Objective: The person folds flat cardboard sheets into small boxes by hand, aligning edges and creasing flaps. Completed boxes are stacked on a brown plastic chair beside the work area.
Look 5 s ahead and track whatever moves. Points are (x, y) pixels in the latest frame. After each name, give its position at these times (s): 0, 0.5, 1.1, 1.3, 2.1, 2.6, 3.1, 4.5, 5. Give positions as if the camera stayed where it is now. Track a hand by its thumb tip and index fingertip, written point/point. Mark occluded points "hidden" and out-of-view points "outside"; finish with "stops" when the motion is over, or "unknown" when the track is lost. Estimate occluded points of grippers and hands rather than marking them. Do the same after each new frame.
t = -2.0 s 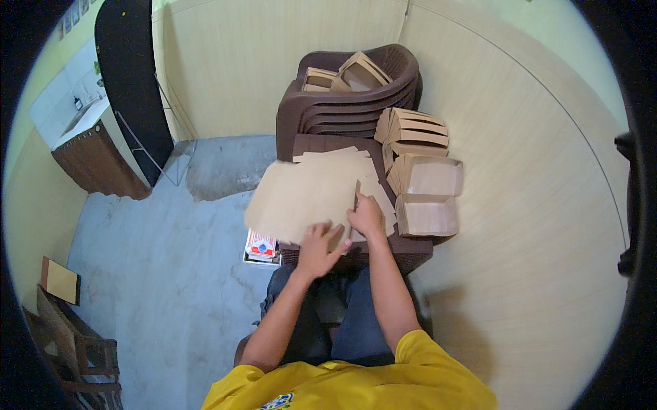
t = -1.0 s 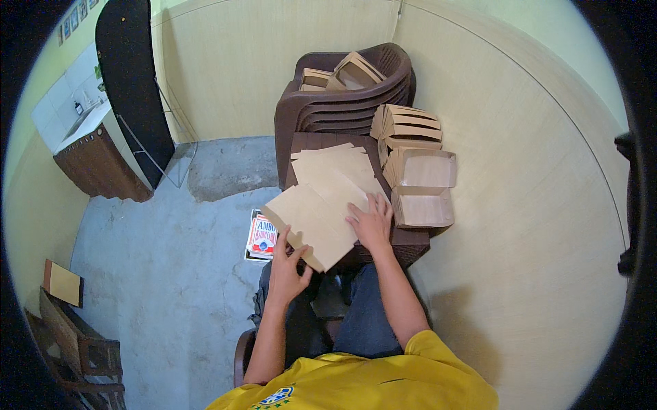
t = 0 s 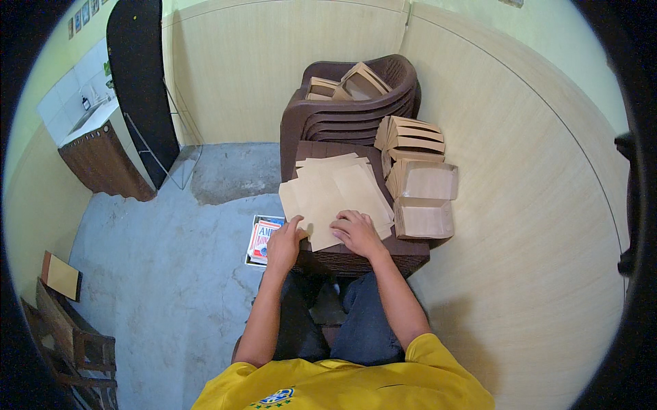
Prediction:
flat brown cardboard box sheet: (324, 204) (304, 198) (300, 197) (299, 196) (299, 192) (297, 191) (297, 195) (303, 216) (301, 219)
left hand: (299, 232)/(300, 229) (322, 234)/(325, 228) (327, 227)/(329, 216) (326, 228)/(329, 217) (322, 214)/(322, 205) (333, 215)/(322, 192) (323, 215)/(323, 202) (336, 222)/(329, 205) (334, 216)/(327, 204)
right hand: (333, 238)/(331, 227) (337, 206)/(348, 192) (334, 226)/(355, 195) (333, 229)/(353, 198) (332, 212)/(347, 206) (325, 204)/(329, 206) (315, 222)/(337, 198) (329, 225)/(348, 200) (327, 205)/(346, 191)

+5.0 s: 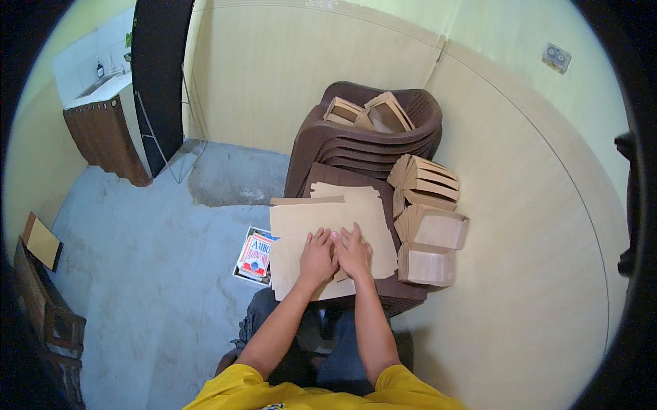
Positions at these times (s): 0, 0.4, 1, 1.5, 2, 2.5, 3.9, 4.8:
flat brown cardboard box sheet: (303, 245) (303, 250) (303, 250) (303, 254) (303, 252) (302, 254) (270, 227) (337, 221)
left hand: (338, 248)/(332, 234) (339, 239)/(335, 222) (336, 225)/(333, 213) (338, 226)/(340, 218) (336, 229)/(335, 207) (339, 230)/(337, 208) (324, 221)/(322, 210) (347, 247)/(342, 232)
right hand: (333, 236)/(353, 223) (350, 221)/(355, 225) (325, 229)/(353, 216) (342, 240)/(351, 235) (350, 210)/(357, 212) (353, 211)/(355, 207) (368, 215)/(366, 215) (364, 245)/(372, 242)

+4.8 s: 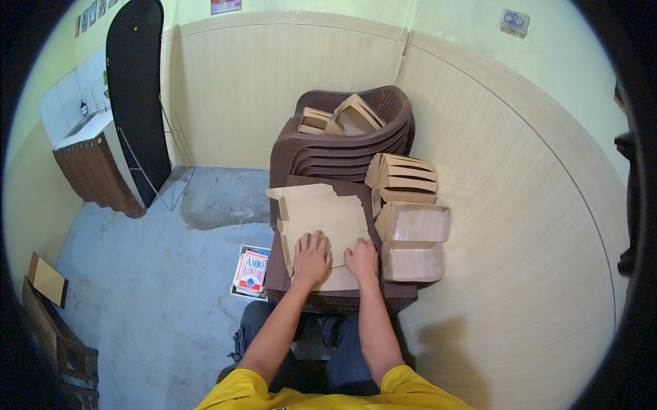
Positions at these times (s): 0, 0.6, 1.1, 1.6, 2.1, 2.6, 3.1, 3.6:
flat brown cardboard box sheet: (317, 230) (321, 231) (324, 236) (324, 234) (320, 232) (317, 234) (315, 235) (312, 243)
left hand: (331, 254)/(324, 239) (344, 259)/(326, 242) (341, 262)/(326, 241) (340, 263)/(328, 241) (346, 267)/(337, 239) (339, 260)/(337, 240) stops
right hand: (348, 250)/(356, 245) (347, 261)/(355, 256) (338, 286)/(365, 259) (341, 282)/(359, 257) (353, 242)/(355, 242) (331, 275)/(353, 252) (337, 248)/(359, 230) (338, 243)/(345, 231)

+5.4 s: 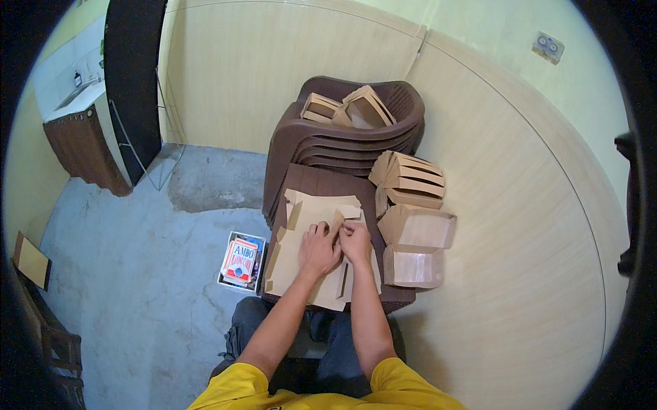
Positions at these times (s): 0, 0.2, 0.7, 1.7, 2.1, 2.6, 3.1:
flat brown cardboard box sheet: (309, 250) (309, 251) (308, 247) (315, 251) (313, 251) (282, 218) (283, 225)
left hand: (338, 244)/(333, 220) (333, 241)/(332, 220) (336, 241)/(336, 218) (343, 236)/(334, 209) (342, 233)/(333, 206) (323, 250)/(330, 231) (323, 264)/(323, 241)
right hand: (340, 226)/(344, 227) (337, 231)/(349, 231) (350, 213)/(359, 212) (343, 211)/(353, 208) (348, 203)/(356, 208) (361, 229)/(364, 221) (350, 244)/(354, 236)

